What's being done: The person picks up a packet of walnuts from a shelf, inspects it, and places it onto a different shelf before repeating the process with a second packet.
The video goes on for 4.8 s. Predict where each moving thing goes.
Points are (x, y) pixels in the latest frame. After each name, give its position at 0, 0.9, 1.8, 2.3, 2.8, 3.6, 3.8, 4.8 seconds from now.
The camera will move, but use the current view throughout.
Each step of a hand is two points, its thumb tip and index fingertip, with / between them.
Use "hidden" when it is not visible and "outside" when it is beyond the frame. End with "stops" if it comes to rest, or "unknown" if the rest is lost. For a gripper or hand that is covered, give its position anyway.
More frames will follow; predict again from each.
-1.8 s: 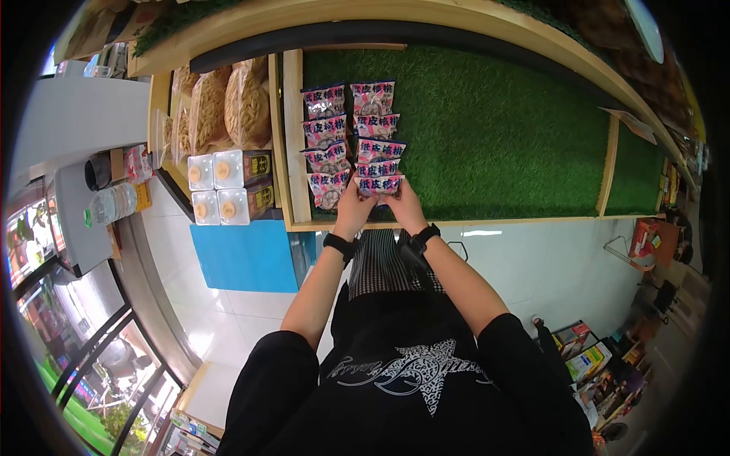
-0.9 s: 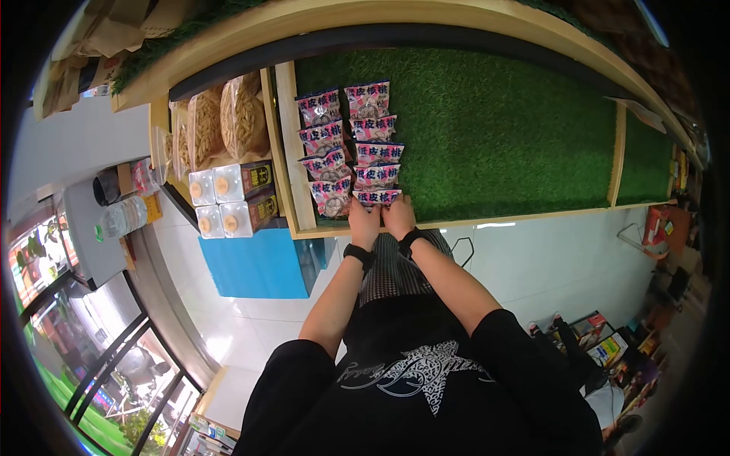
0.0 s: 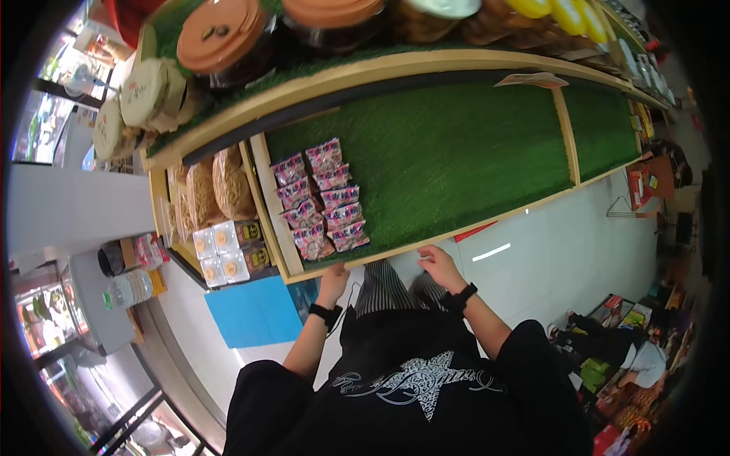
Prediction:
left hand: (348, 272)/(342, 264) (556, 311)/(557, 301) (675, 295)/(665, 296) unknown
right hand: (418, 262)/(420, 252) (574, 334)/(575, 329) (618, 323)/(618, 321) (633, 285)/(632, 283) (651, 271)/(652, 268) (655, 272)/(654, 270) (658, 264)/(658, 262) (667, 217)/(666, 215)

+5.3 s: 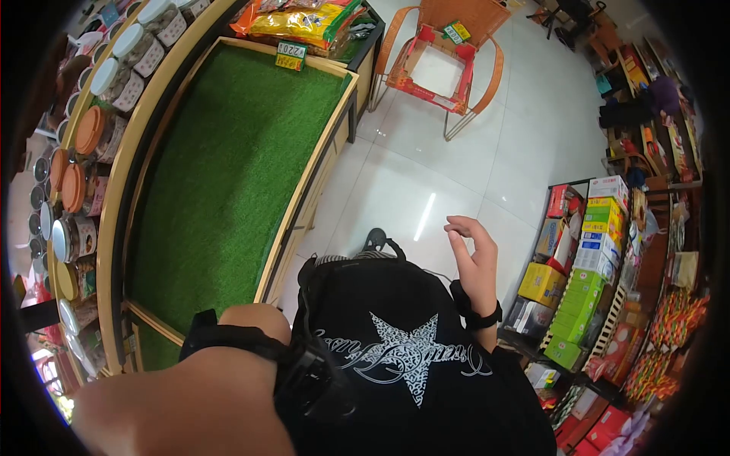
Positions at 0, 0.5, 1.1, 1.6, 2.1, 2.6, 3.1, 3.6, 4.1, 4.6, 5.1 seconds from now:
red and orange walnut packet: hidden hidden outside outside outside (310, 6) (332, 33) (375, 87) (441, 219) (361, 324) (291, 365)
right hand: (453, 234)/(453, 220) (470, 183)/(468, 172) (437, 72)/(436, 65) (378, 21)/(375, 18) outside (323, 5)/(321, 5) (337, 24)/(328, 28) (385, 80)/(356, 91) (462, 187)/(442, 195) (389, 292)/(374, 293) (308, 347)/(302, 347)

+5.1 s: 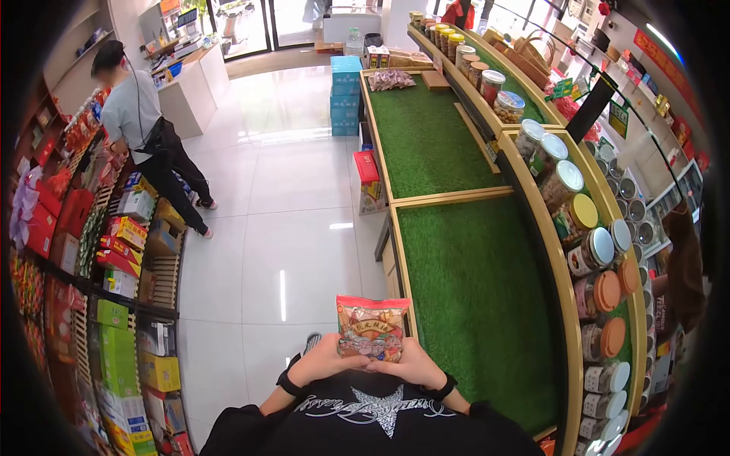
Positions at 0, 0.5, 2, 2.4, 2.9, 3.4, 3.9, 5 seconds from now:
red and orange walnut packet: (372, 329) (322, 228) (315, 104) (315, 90) (295, 64) (306, 57) (345, 41) (385, 46)
left hand: (364, 359)/(366, 346) (311, 257)/(316, 250) (309, 120)/(310, 123) (307, 100)/(310, 103) (284, 74)/(288, 73) (295, 65)/(298, 66) (336, 49)/(337, 49) (376, 48)/(384, 47)
right hand: (370, 367)/(371, 350) (312, 261)/(318, 248) (311, 110)/(315, 112) (308, 97)/(313, 98) (287, 71)/(293, 71) (299, 59)/(304, 62) (346, 43)/(349, 46) (379, 48)/(387, 52)

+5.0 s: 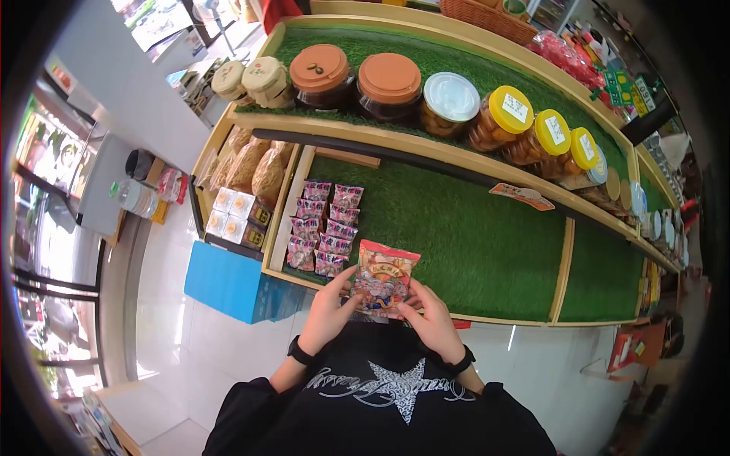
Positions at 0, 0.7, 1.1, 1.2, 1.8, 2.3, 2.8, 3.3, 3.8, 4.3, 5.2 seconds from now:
red and orange walnut packet: (383, 279) (386, 223) (378, 205) (378, 205) (382, 215) (382, 215) (382, 215) hidden hidden hidden hidden
left hand: (361, 297)/(355, 268) (375, 231)/(371, 224) (379, 217)/(368, 204) (379, 221)/(368, 208) (421, 333)/(426, 323) (534, 396)/(542, 392) (574, 389)/(578, 388) (595, 363)/(597, 362) (610, 378)/(612, 377) (614, 398)/(616, 395) (643, 361)/(644, 360)
right hand: (401, 307)/(408, 280) (390, 231)/(392, 225) (383, 213)/(389, 208) (384, 217)/(391, 211) (469, 366)/(469, 356) (504, 448)/(513, 440) (537, 445)/(543, 440) (568, 416)/(571, 413) (587, 420)/(587, 417) (597, 425)/(598, 423) (630, 387)/(629, 385)

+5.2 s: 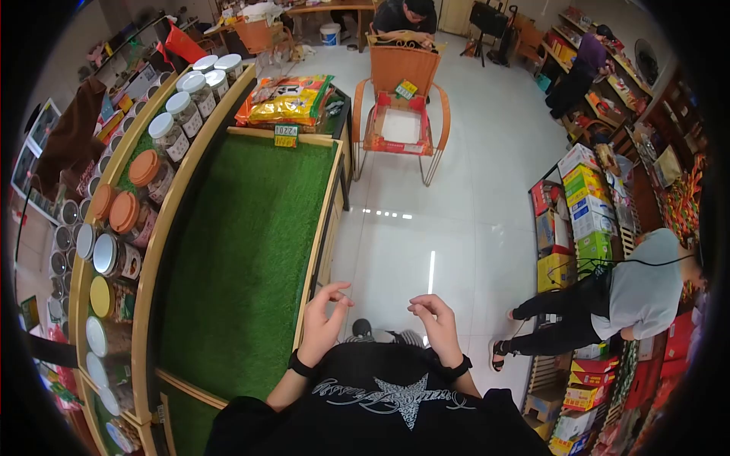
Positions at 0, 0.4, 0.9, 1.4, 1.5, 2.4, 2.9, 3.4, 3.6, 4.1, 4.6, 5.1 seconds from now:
pink and blue walnut packet: hidden hidden (263, 92) (263, 92) (263, 92) (263, 92) (263, 91) (279, 99) (297, 104) (299, 139) (377, 207) (402, 256)
left hand: (344, 302)/(347, 287) (337, 257)/(339, 246) (386, 157)/(386, 150) (380, 122)/(380, 115) (369, 110)/(368, 105) (301, 87)/(298, 87) (283, 92)/(282, 100) (277, 106)/(282, 110) (296, 110)/(302, 113) (304, 139)/(301, 146) (396, 192)/(391, 214) (418, 249)/(413, 269)
right hand: (418, 307)/(413, 303) (400, 252)/(396, 251) (440, 162)/(436, 162) (411, 131)/(409, 133) (402, 120)/(399, 121) (323, 78)/(319, 80) (277, 84)/(273, 92) (295, 89)/(290, 99) (315, 96)/(311, 105) (314, 122)/(317, 132) (375, 189)/(361, 190) (393, 245)/(392, 254)

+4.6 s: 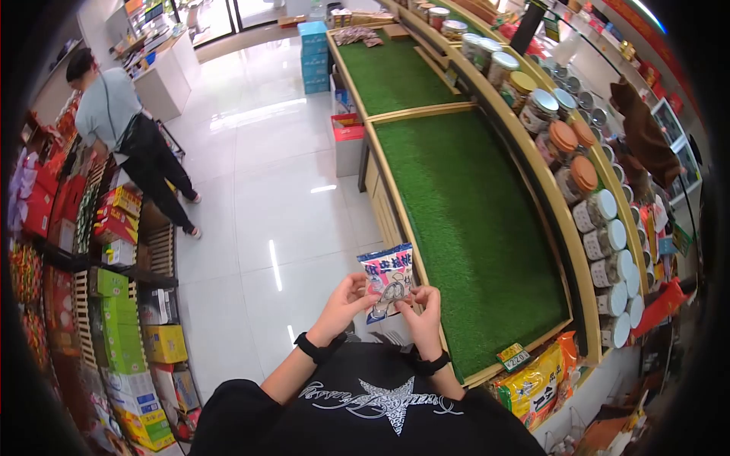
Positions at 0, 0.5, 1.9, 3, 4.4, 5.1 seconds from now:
pink and blue walnut packet: (388, 282) (343, 237) (288, 90) (295, 44) (283, 19) (319, 6)
left hand: (376, 297)/(371, 277) (330, 244)/(327, 232) (277, 85)/(274, 92) (286, 44)/(286, 47) (277, 20)/(278, 22) (313, 5)/(314, 6)
right hand: (399, 304)/(414, 296) (357, 240)/(353, 238) (292, 91)/(296, 93) (300, 43)/(307, 46) (285, 18)/(289, 22) (321, 6)/(323, 9)

